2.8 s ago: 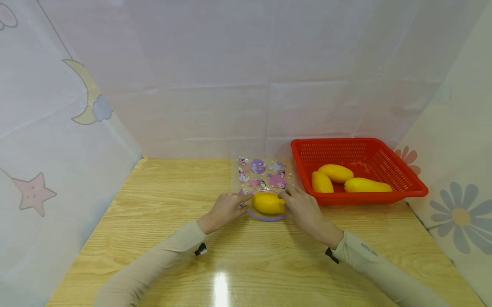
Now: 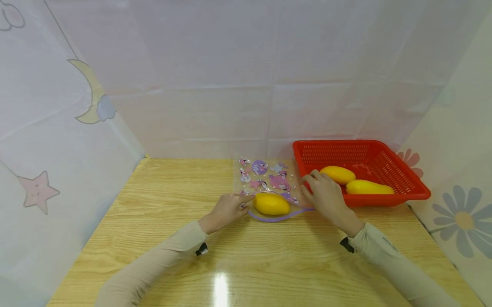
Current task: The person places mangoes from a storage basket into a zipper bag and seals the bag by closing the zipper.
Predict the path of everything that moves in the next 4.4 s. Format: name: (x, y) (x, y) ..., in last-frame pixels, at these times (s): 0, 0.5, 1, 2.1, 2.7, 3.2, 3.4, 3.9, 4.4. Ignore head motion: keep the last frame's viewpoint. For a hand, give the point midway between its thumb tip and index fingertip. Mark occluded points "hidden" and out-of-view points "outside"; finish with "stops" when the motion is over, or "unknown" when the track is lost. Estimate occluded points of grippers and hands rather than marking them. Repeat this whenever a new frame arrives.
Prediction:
right hand: (309, 185) (313, 184) (317, 183) (326, 177) (328, 178) (329, 179) (331, 183) (328, 186) (327, 185)

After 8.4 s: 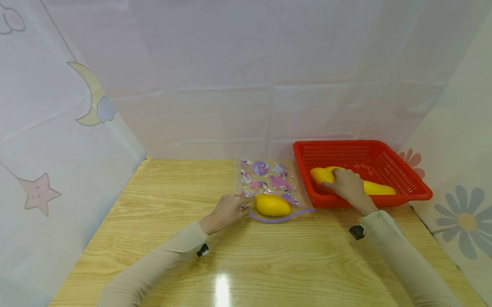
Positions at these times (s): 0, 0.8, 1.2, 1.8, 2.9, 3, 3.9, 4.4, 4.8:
right hand: (333, 179) (334, 177) (334, 178) (335, 175) (337, 170) (337, 170) (333, 169) (331, 170) (328, 173)

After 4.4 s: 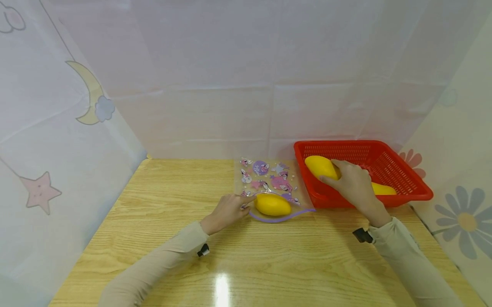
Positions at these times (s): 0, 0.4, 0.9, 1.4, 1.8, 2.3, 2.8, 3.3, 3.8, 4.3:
yellow mango: (322, 169) (319, 171) (317, 173) (313, 175) (309, 176) (306, 179) (302, 181) (299, 186) (294, 190) (290, 193)
right hand: (332, 170) (329, 173) (327, 175) (324, 176) (319, 177) (318, 181) (315, 184) (309, 187) (304, 192) (300, 194)

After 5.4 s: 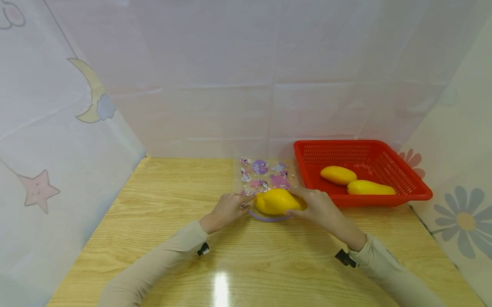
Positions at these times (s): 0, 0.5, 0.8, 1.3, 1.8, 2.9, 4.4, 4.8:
yellow mango: (266, 205) (266, 205) (266, 205) (266, 205) (266, 205) (272, 197) stops
yellow mango: (283, 202) (280, 206) (279, 208) (276, 211) (274, 212) (271, 212) (269, 208) (269, 207)
right hand: (292, 203) (288, 207) (287, 209) (285, 213) (284, 214) (280, 213) stops

